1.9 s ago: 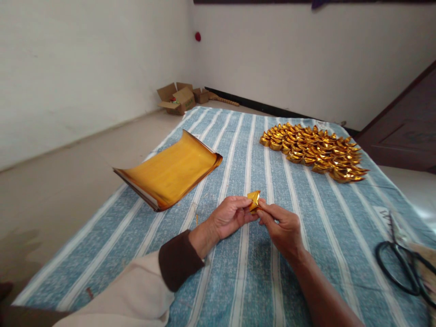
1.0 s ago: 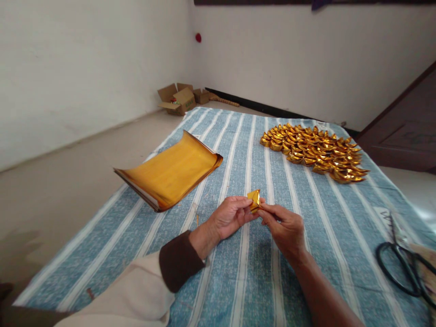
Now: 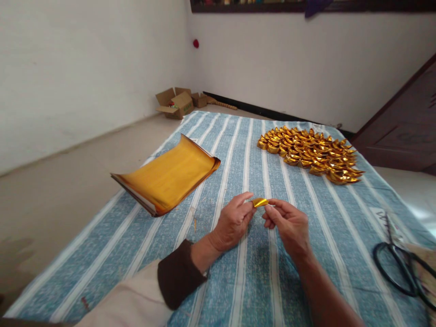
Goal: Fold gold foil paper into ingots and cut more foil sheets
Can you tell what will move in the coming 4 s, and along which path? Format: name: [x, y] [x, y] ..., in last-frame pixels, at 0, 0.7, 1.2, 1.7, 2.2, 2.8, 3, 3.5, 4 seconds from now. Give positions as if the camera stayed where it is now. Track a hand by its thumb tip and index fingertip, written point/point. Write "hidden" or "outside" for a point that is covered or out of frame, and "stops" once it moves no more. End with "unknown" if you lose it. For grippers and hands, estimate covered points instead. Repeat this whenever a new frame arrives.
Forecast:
left hand: [258, 211]/[262, 204] [256, 212]/[261, 202] [258, 212]/[258, 208] [257, 212]/[258, 208] [255, 208]/[256, 209] stops
right hand: [266, 207]/[264, 202] [271, 203]/[267, 204] [266, 212]/[260, 204] [263, 213]/[259, 204] [261, 214]/[257, 206] [260, 216]/[254, 210] [260, 215]/[254, 212] [261, 214]/[255, 211] [259, 215]/[254, 205]

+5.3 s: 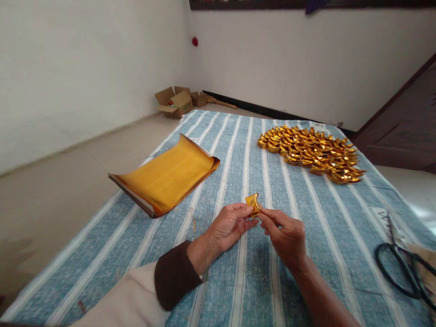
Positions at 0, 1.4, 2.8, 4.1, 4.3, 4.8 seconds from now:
left hand: [255, 210]/[252, 211] [249, 203]/[254, 206] [250, 197]/[252, 196] [253, 209]/[253, 206] [253, 209]/[251, 207] [245, 205]/[248, 202]
right hand: [261, 215]/[257, 211] [255, 207]/[253, 208] [266, 200]/[259, 203] [263, 205]/[258, 206] [265, 202]/[259, 205] [253, 207]/[252, 208]

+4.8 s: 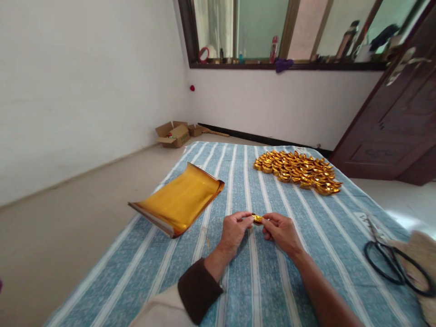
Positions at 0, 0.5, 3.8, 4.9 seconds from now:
folded gold foil ingot: [258, 219] [255, 221] [254, 221] [279, 199]
left hand: [253, 217]/[255, 215] [251, 218]/[254, 218] [249, 218]/[251, 220] [274, 195]/[277, 197]

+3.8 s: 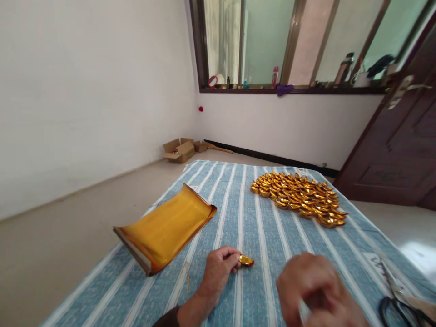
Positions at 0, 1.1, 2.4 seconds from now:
folded gold foil ingot: [245, 261] [277, 232] [276, 233]
left hand: [240, 257]/[243, 259] [271, 228]/[274, 230] [271, 229]/[273, 231]

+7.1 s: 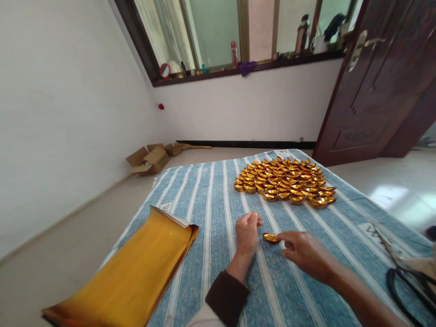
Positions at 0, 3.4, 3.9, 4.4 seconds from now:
left hand: [257, 210]/[262, 217] [265, 221]/[270, 225] [263, 219]/[268, 223] [260, 217]/[265, 221]

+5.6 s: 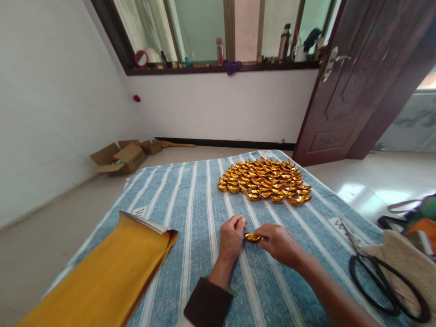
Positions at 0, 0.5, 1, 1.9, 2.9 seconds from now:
folded gold foil ingot: [253, 237] [254, 228] [260, 154] [250, 157] hidden
right hand: [260, 241]/[253, 244] [261, 230]/[259, 238] [265, 156]/[262, 158] [250, 160]/[253, 158] [238, 187]/[238, 195]

